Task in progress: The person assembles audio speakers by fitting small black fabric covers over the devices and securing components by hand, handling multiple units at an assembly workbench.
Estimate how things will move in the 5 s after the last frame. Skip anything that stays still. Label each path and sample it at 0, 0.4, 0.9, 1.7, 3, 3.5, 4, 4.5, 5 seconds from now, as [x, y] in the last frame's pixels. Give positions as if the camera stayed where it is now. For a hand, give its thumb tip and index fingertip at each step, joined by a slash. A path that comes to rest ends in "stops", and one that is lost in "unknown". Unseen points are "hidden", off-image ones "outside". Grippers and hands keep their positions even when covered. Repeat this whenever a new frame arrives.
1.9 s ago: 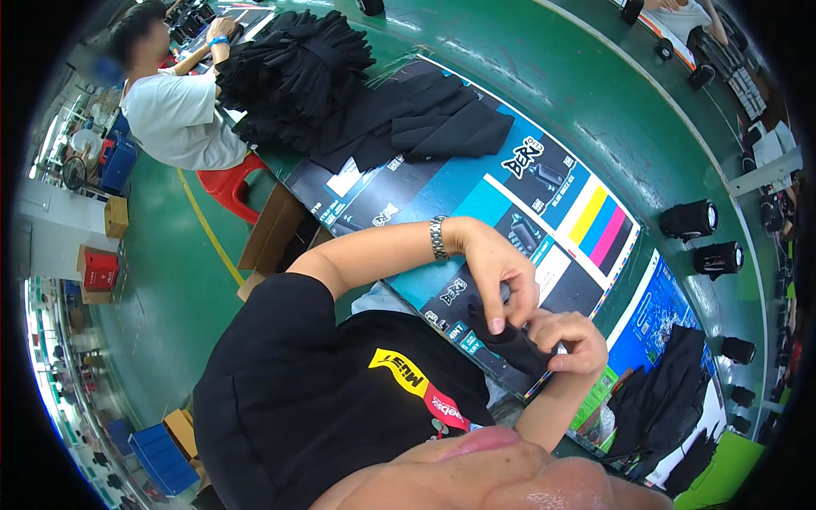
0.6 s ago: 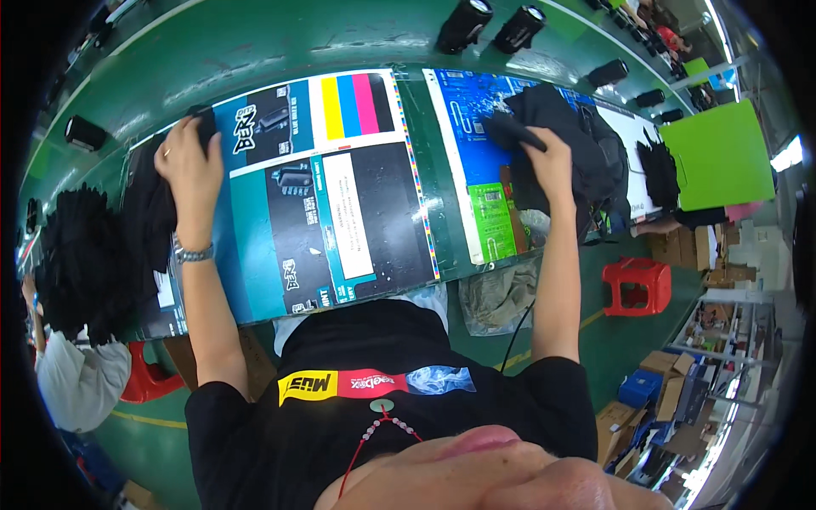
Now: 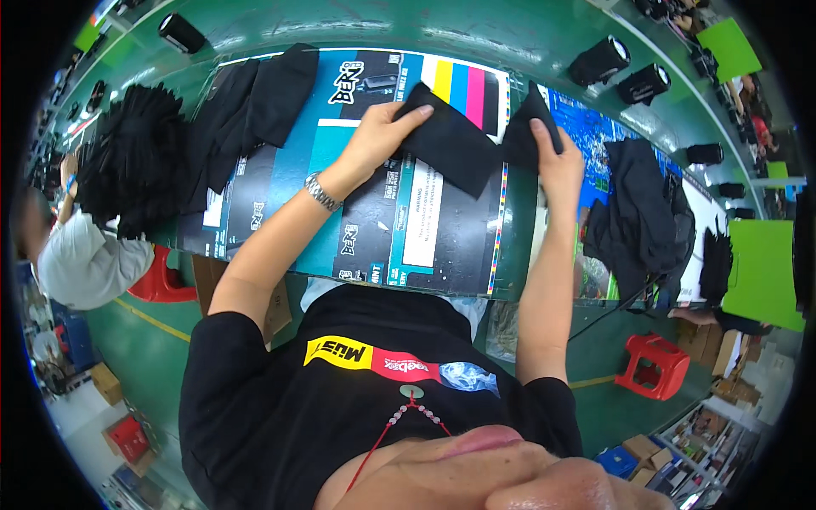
black fabric cover: [446, 138] [428, 139] [437, 164] [446, 156] [489, 129] [466, 169] [464, 254] [281, 102] [283, 107]
black fabric cover: [525, 131] [540, 153] [540, 153] [540, 153] [540, 153] [540, 153] [540, 153] [533, 151] [468, 156]
left hand: [432, 113]/[433, 118] [435, 136]/[435, 117] [423, 128]/[423, 138] [441, 147]/[452, 137] [443, 129]/[452, 123] [439, 141]/[448, 155] [411, 261]/[404, 255] [265, 93]/[245, 98] [449, 140]/[448, 127]
right hand: [533, 123]/[538, 131] [492, 133]/[501, 110] [457, 145]/[456, 141] [466, 146]/[469, 139] [517, 125]/[509, 109] [506, 151]/[489, 149] [507, 214]/[458, 232] [561, 146]/[573, 147] [498, 158]/[503, 141]

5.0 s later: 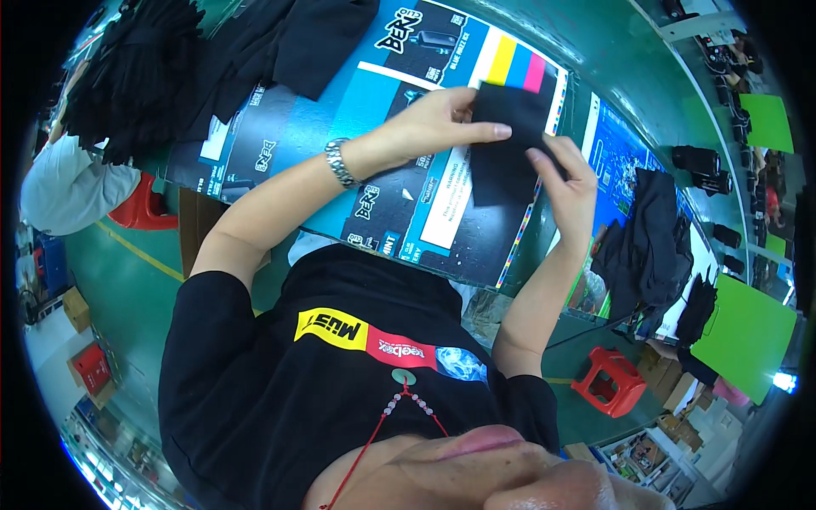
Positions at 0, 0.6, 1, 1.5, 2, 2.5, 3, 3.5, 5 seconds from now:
black fabric cover: [506, 140] [478, 110] [494, 140] [489, 114] [504, 113] [479, 213] [471, 281] [462, 245] outside
left hand: [496, 121]/[494, 106] [477, 110]/[488, 92] [481, 115]/[485, 109] [464, 93]/[474, 77] [470, 105]/[480, 102] [461, 208]/[436, 207] [432, 291]/[429, 271] [450, 288]/[439, 230] outside
right hand: [538, 152]/[546, 136] [517, 122]/[503, 102] [491, 140]/[521, 151] [505, 132]/[525, 139] [541, 120]/[531, 103] [551, 165]/[528, 196] [530, 287]/[505, 276] [489, 278]/[511, 266] outside

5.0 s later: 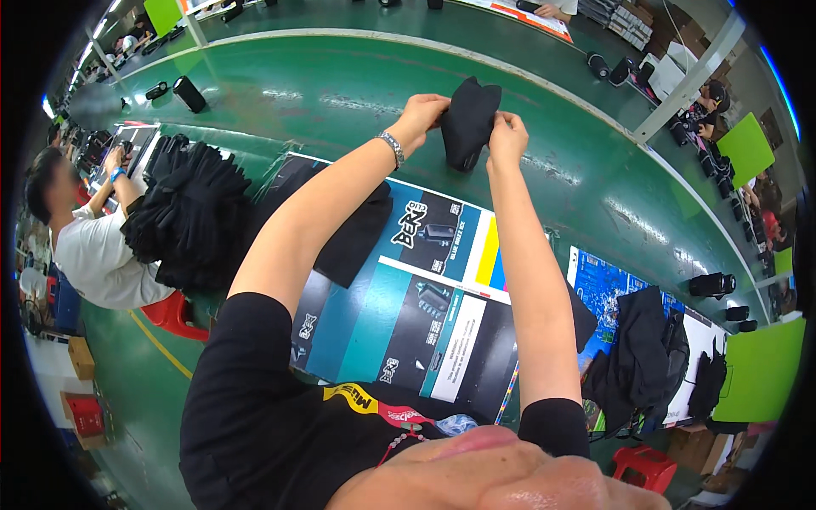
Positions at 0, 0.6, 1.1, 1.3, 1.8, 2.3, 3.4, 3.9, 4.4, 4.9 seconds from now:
black fabric cover: [469, 115] [486, 130] [442, 122] [501, 150] [506, 137] [541, 157] [580, 167] [579, 178] [584, 194] [604, 252]
black fabric cover: [581, 319] [581, 319] [581, 319] [581, 319] [581, 319] [581, 319] [581, 319] [581, 319] [581, 319] [552, 314]
black cylindrical speaker: [464, 147] [479, 149] [439, 125] [499, 150] [500, 137] [538, 162] [575, 175] [577, 178] [585, 193] [604, 252]
left hand: [452, 99]/[454, 103] [493, 106]/[498, 119] [458, 132]/[466, 130] [483, 141]/[485, 134] [460, 94]/[501, 96] [539, 125]/[532, 123] [540, 129]/[561, 149] [536, 153]/[550, 168] [549, 165]/[546, 172] [546, 280]/[548, 269]
right hand: [495, 111]/[492, 115] [505, 139]/[500, 141] [495, 152]/[497, 157] [512, 166]/[515, 169] [545, 143]/[519, 144] [525, 155]/[553, 140] [584, 149]/[561, 143] [604, 158]/[570, 149] [628, 175]/[601, 172] [563, 296]/[573, 285]

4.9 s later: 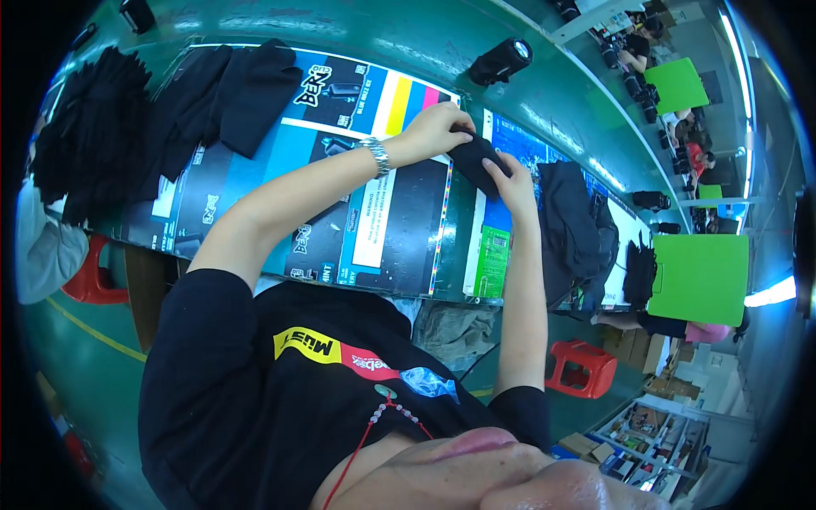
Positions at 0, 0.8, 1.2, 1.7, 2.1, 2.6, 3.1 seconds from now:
black fabric cover: [479, 163] [391, 144] [402, 121] [392, 124] [401, 131] [410, 137] [404, 160]
left hand: [467, 139]/[468, 130] [383, 141]/[380, 114] [371, 124]/[380, 114] [361, 123]/[368, 113] [369, 123]/[378, 118] [388, 135]/[395, 128] [376, 128]/[388, 124]
right hand: [486, 159]/[495, 152] [384, 151]/[413, 150] [403, 145]/[418, 146] [400, 144]/[411, 141] [404, 151]/[420, 140] [434, 138]/[432, 130] [434, 155]/[407, 150]

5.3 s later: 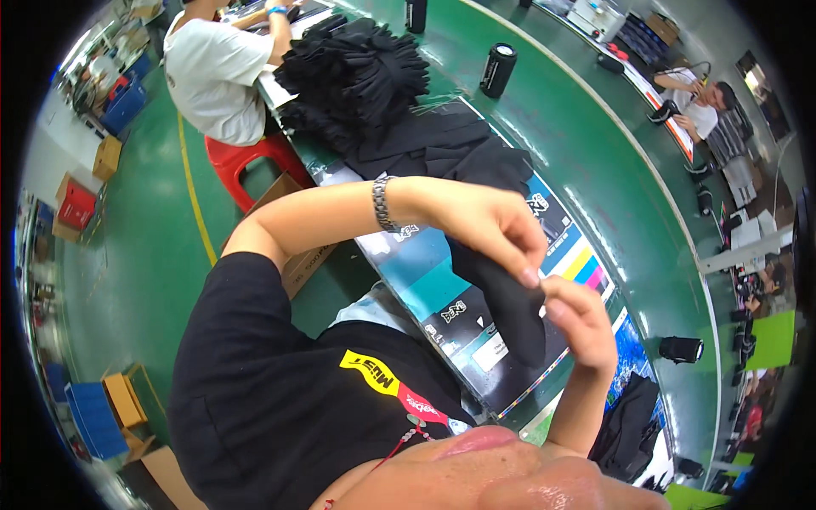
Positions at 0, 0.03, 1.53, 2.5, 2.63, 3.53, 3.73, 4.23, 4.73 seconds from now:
black fabric cover: [507, 296] [513, 287] [554, 111] [577, 155] [581, 156] [621, 159] [624, 173] [623, 193] [633, 192]
black cylindrical speaker: [497, 70] [497, 70] [497, 70] [594, 156] [596, 155] [630, 150] [645, 172] [646, 196] [648, 205]
left hand: [527, 281]/[520, 279] [533, 267]/[526, 267] [540, 100]/[547, 107] [573, 135]/[574, 144] [575, 137]/[572, 147] [576, 108]/[595, 128] [601, 109]/[602, 122] [633, 179]/[622, 178] [643, 178]/[634, 167]
right hand: [547, 293]/[536, 293] [557, 281]/[540, 283] [572, 103]/[568, 101] [592, 162]/[586, 167] [590, 164]/[583, 169] [640, 171]/[633, 172] [615, 173]/[642, 176] [621, 184]/[633, 198] [620, 187]/[630, 199]

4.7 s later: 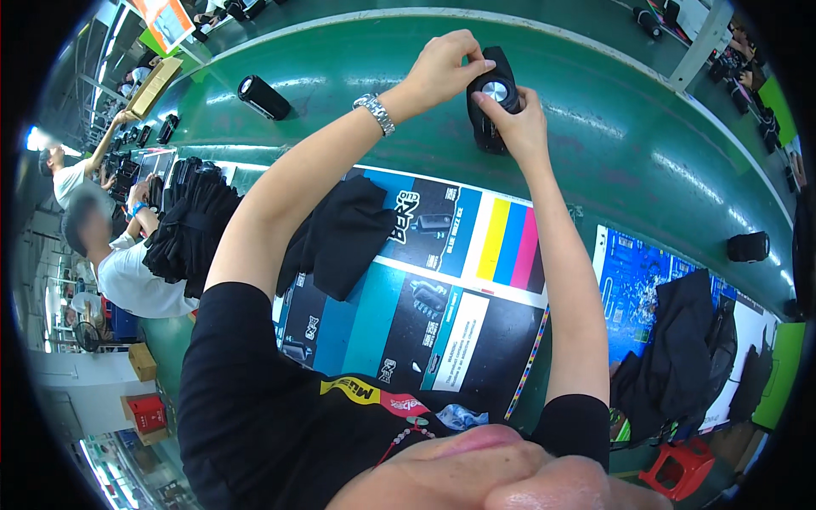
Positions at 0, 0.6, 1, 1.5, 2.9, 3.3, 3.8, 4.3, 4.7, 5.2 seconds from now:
black fabric cover: [492, 92] [512, 99] [537, 108] [538, 126] [590, 128] [590, 128] [590, 128] [590, 128] [590, 128] hidden
black cylindrical speaker: [492, 112] [511, 119] [535, 118] [538, 126] [590, 128] [590, 128] [590, 128] [590, 128] [590, 128] hidden
left hand: [491, 65]/[473, 62] [505, 69]/[496, 67] [504, 59]/[542, 84] [506, 82]/[523, 106] [503, 292]/[523, 273] [507, 329]/[530, 312] [412, 340]/[421, 308] [373, 341]/[382, 306] [370, 338]/[375, 304] [308, 375]/[292, 361]
right hand: [476, 98]/[513, 91] [524, 98]/[520, 90] [566, 70]/[534, 74] [564, 111]/[560, 114] [517, 390]/[516, 390] [487, 334]/[497, 315] [462, 325]/[469, 313] [426, 335]/[431, 331] [420, 387]/[425, 387] [446, 355]/[455, 356]

